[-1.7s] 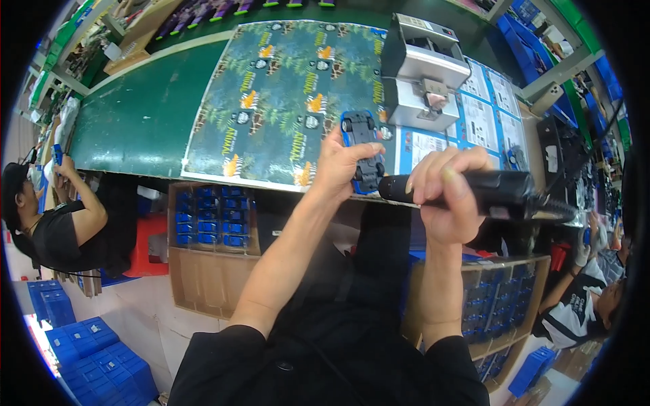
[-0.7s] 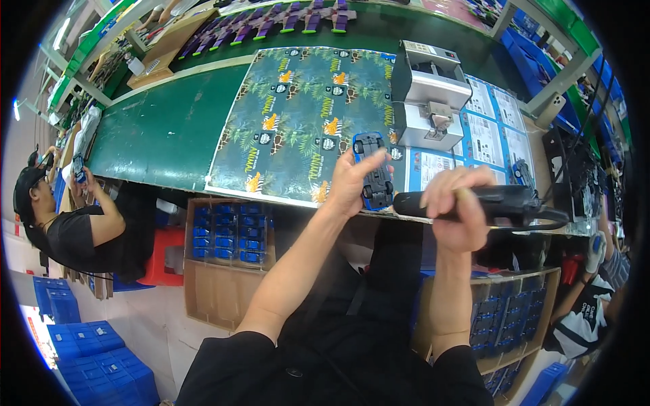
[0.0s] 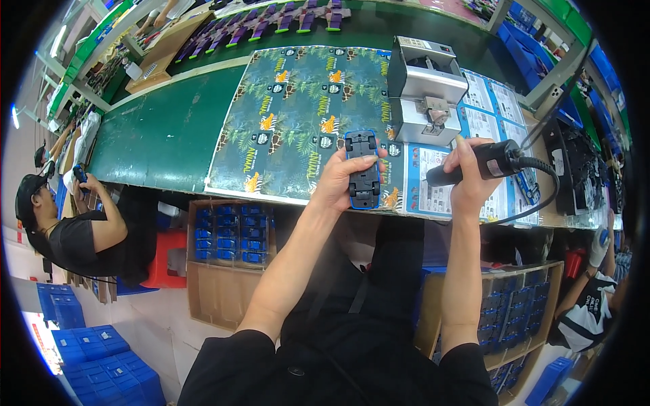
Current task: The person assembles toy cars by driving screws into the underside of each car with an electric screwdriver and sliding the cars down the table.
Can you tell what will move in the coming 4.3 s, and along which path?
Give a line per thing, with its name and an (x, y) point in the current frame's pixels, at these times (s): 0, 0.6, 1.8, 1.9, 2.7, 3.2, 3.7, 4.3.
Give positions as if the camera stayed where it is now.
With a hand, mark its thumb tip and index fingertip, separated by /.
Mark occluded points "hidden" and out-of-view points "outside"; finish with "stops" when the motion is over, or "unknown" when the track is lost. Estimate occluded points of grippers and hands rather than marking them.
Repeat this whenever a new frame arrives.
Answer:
black electric screwdriver: (479, 165) (479, 168) (580, 261) (579, 263) (548, 216) (471, 155) (503, 164) (500, 115)
blue toy car: (363, 170) (312, 131) hidden hidden hidden hidden hidden hidden
blue toy car: (524, 187) hidden (530, 177) (532, 179) (405, 173) (384, 175) (382, 173) (390, 176)
left hand: (370, 157)/(375, 141) (317, 160)/(317, 117) (524, 172)/(503, 156) (526, 177)/(505, 159) (402, 164)/(401, 157) (401, 173)/(399, 160) (395, 159)/(396, 159) (398, 166)/(399, 166)
right hand: (459, 143)/(463, 144) (467, 145)/(470, 146) (587, 262)/(584, 246) (586, 264)/(584, 249) (582, 222)/(572, 201) (488, 139)/(481, 134) (541, 152)/(525, 145) (497, 87)/(500, 87)

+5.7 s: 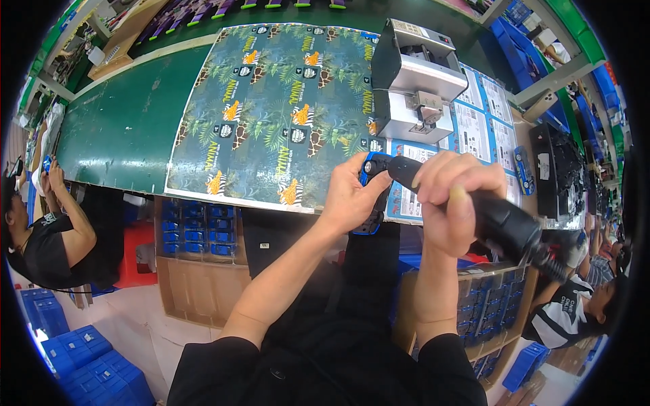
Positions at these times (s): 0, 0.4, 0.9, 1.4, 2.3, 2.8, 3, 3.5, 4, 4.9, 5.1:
black electric screwdriver: (469, 206) (468, 208) (534, 168) (482, 78) (480, 73) (470, 189) (463, 191) (444, 201) (442, 208) (477, 180) (474, 179)
blue toy car: (372, 193) (371, 194) (343, 152) (344, 154) (352, 158) (353, 155) (351, 155) (348, 151) (352, 154) (247, 111) (244, 109)
left hand: (391, 174)/(390, 167) (392, 175)/(390, 167) (351, 132)/(348, 119) (360, 157)/(347, 120) (370, 156)/(358, 130) (373, 153)/(360, 128) (372, 153)/(360, 126) (374, 155)/(362, 127) (373, 157)/(368, 130) (205, 67)/(286, 67) (197, 71)/(283, 63)
right hand: (455, 192)/(468, 182) (461, 205)/(469, 192) (543, 140)/(544, 140) (454, 49)/(458, 70) (450, 46)/(454, 65) (489, 166)/(473, 168) (472, 167)/(467, 169) (439, 193)/(444, 185) (433, 205)/(436, 194) (466, 159)/(471, 161) (464, 156)/(470, 157)

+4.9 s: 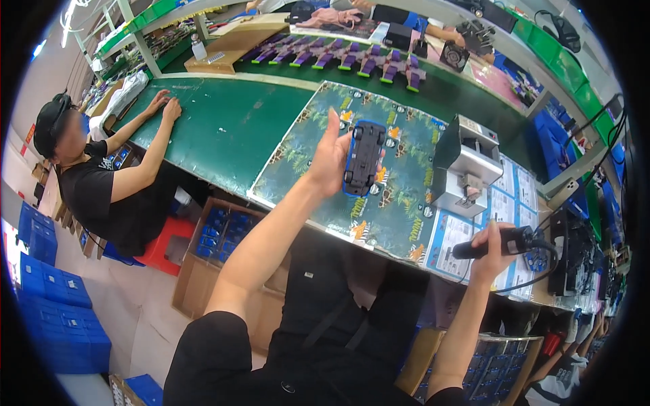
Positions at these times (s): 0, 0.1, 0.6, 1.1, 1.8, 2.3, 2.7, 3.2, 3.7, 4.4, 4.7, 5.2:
black electric screwdriver: (498, 244) (495, 243) (493, 249) (496, 254) (526, 293) (541, 322) (535, 318) (529, 205) (512, 169) (483, 213) (469, 216) (474, 220)
blue toy car: (364, 158) (363, 156) (385, 151) (302, 145) (268, 116) (268, 116) (268, 116) hidden hidden hidden hidden hidden
blue toy car: (527, 242) (527, 242) (527, 242) (527, 242) (527, 242) (528, 249) (488, 236) (402, 223) stops
left hand: (328, 114)/(382, 136) (321, 114)/(381, 132) (399, 163)/(390, 145) (299, 172)/(303, 131) (453, 275)/(469, 265) (530, 250)/(518, 231) (490, 235)/(485, 219) (404, 206)/(404, 204) (409, 211)/(406, 204) (415, 212)/(412, 203) stops
right hand: (492, 227)/(495, 229) (490, 224)/(495, 227) (493, 231)/(498, 232) (494, 237)/(496, 239) (517, 282)/(521, 279) (521, 320)/(532, 309) (536, 312)/(536, 305) (527, 178)/(530, 181) (495, 145)/(495, 159) (494, 197)/(493, 190) (464, 195)/(472, 198) (473, 207)/(477, 206)

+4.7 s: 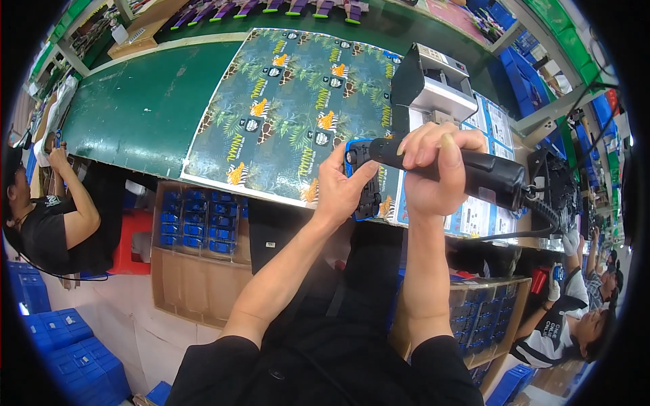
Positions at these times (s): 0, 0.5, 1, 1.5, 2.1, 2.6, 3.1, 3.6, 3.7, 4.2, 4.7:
black electric screwdriver: (449, 167) (457, 173) (515, 138) (498, 131) (462, 211) (450, 215) (457, 218) (487, 228) (488, 227) (479, 210) (503, 256)
blue toy car: (363, 180) (366, 180) (391, 182) (388, 177) (374, 171) (375, 162) (383, 172) (354, 177) (309, 153) (148, 57) hidden
left hand: (377, 162)/(373, 151) (380, 165)/(375, 151) (383, 191)/(383, 158) (375, 175)/(366, 145) (371, 161)/(362, 145) (374, 158)/(367, 145) (366, 148)/(369, 146) (349, 193)/(363, 150) (308, 175)/(323, 130) (339, 180)/(355, 150) (501, 193)/(491, 172)
right hand: (441, 141)/(450, 143) (455, 157)/(460, 154) (511, 104)/(510, 110) (486, 101)/(483, 108) (472, 197)/(467, 193) (437, 220)/(447, 205) (455, 223)/(454, 201) (505, 222)/(498, 212) (502, 217)/(496, 210) (468, 194)/(472, 191) (489, 270)/(494, 251)

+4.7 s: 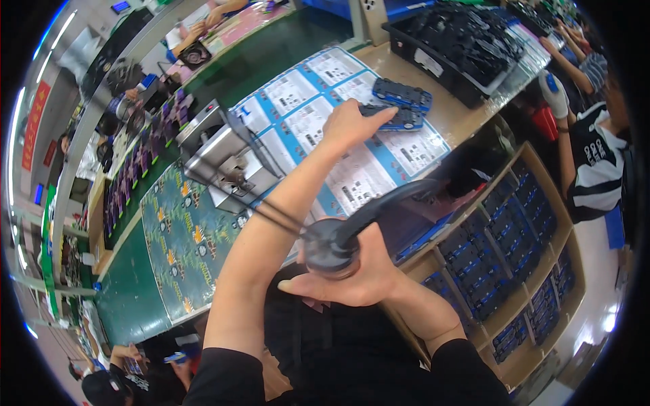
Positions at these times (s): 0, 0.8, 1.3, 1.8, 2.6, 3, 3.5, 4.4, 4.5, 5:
black electric screwdriver: (331, 249) (272, 163) (185, 148) (194, 246) (194, 263) (202, 268) (185, 222) (188, 154) (183, 155) (182, 163)
blue toy car: (392, 118) (198, 263) (221, 268) (240, 266) (240, 268) (239, 269) (221, 257) (232, 251) (233, 251) (228, 251)
left hand: (383, 121)/(358, 114) (185, 249)/(195, 237) (216, 248)/(226, 241) (243, 246)/(245, 238) (243, 245)/(244, 239) (241, 244)/(242, 241) (223, 236)/(222, 229) (252, 245)/(230, 225) (253, 246)/(228, 224) (245, 245)/(229, 225)
right hand: (290, 293)/(300, 261) (236, 149)/(241, 142) (162, 158)/(176, 161) (177, 222)/(179, 220) (181, 256)/(189, 250) (190, 268)/(198, 256) (166, 205)/(173, 195) (162, 142)/(172, 138) (159, 146)/(169, 144) (161, 163)/(173, 162)

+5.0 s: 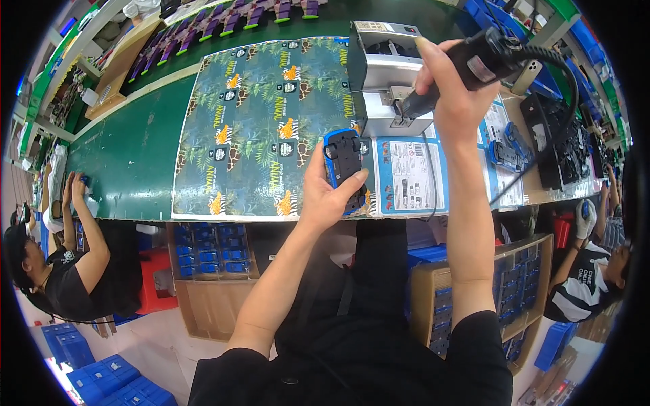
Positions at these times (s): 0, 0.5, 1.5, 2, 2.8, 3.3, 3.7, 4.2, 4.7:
black electric screwdriver: (457, 73) (424, 97) (461, 172) (429, 200) (414, 207) (481, 206) (493, 197) (492, 155) (479, 166)
blue toy car: (345, 171) (343, 176) (339, 166) (337, 165) (332, 160) (320, 133) (218, 147) (106, 137) (106, 137)
left hand: (365, 175)/(350, 144) (360, 168)/(347, 141) (358, 161)/(344, 136) (356, 160)/(341, 138) (340, 141)/(342, 137) (311, 139)/(328, 120) (235, 180)/(223, 131) (369, 133)/(388, 111) (506, 163)/(491, 148)
right hand: (428, 44)/(432, 56) (399, 70)/(407, 90) (469, 142)/(458, 147) (425, 188)/(425, 181) (401, 223)/(412, 193) (501, 210)/(491, 185) (510, 188)/(500, 178) (462, 142)/(472, 142) (471, 169)/(484, 159)

